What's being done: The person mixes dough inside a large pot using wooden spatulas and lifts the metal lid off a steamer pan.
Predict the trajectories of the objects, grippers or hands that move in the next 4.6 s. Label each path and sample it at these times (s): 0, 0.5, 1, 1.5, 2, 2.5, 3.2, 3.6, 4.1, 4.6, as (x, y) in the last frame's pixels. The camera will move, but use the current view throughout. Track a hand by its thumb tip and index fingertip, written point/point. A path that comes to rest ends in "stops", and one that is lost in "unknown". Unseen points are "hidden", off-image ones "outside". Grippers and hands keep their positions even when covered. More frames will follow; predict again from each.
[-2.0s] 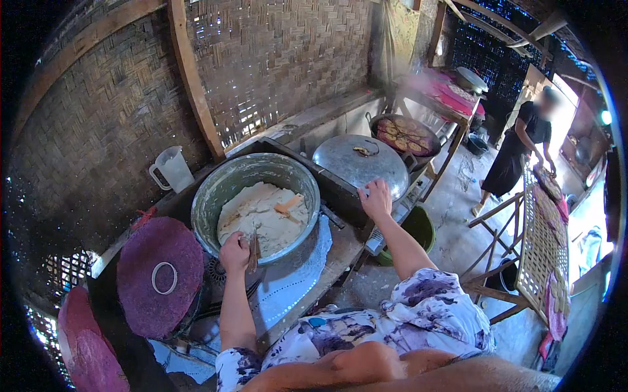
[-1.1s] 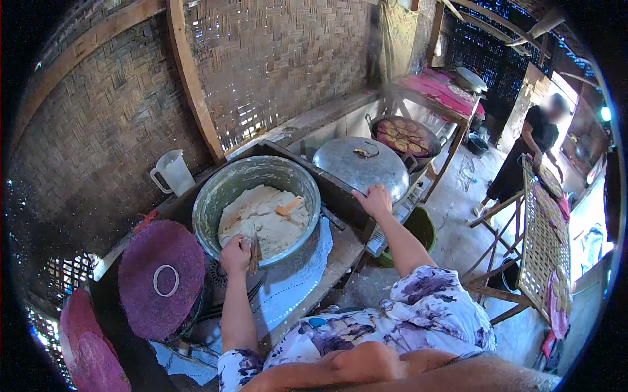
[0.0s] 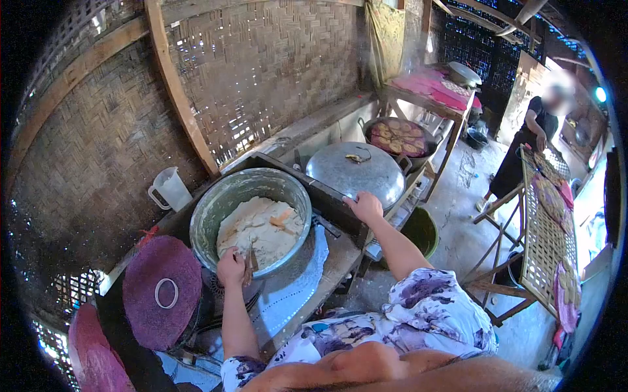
right hand: (345, 199)/(359, 201) (346, 202)/(359, 197) (346, 208)/(352, 198) (348, 202)/(353, 189) (347, 203)/(352, 197) (348, 203)/(353, 193) (347, 205)/(352, 196) stops

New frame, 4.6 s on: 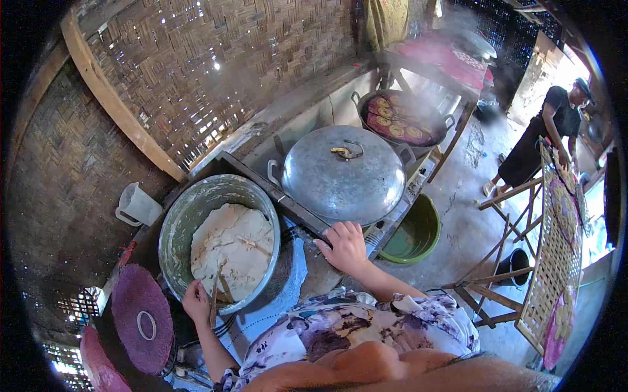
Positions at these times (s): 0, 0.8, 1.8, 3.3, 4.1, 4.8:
right hand: (319, 243)/(328, 236) (318, 243)/(327, 235) (315, 243)/(323, 231) (318, 238)/(328, 218) (322, 240)/(335, 227) (320, 240)/(336, 231)

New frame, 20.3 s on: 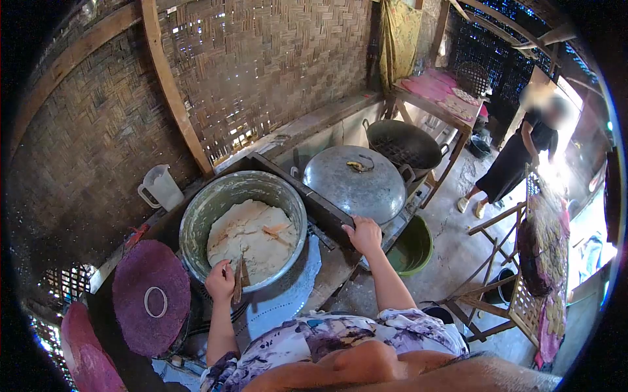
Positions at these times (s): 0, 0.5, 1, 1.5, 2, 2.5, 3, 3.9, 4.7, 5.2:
light orange wooden spatula: (276, 230) (276, 230) (276, 230) (276, 230) (276, 230) (276, 230) (276, 230) (242, 198) (248, 207) (254, 195)
right hand: (345, 227)/(354, 217) (345, 227)/(355, 217) (345, 226)/(355, 217) (345, 227)/(355, 216) (345, 227)/(355, 217) (345, 227)/(355, 217) (319, 220)/(326, 195) (260, 193)/(262, 192) (260, 197)/(262, 197) (241, 210)/(243, 209)

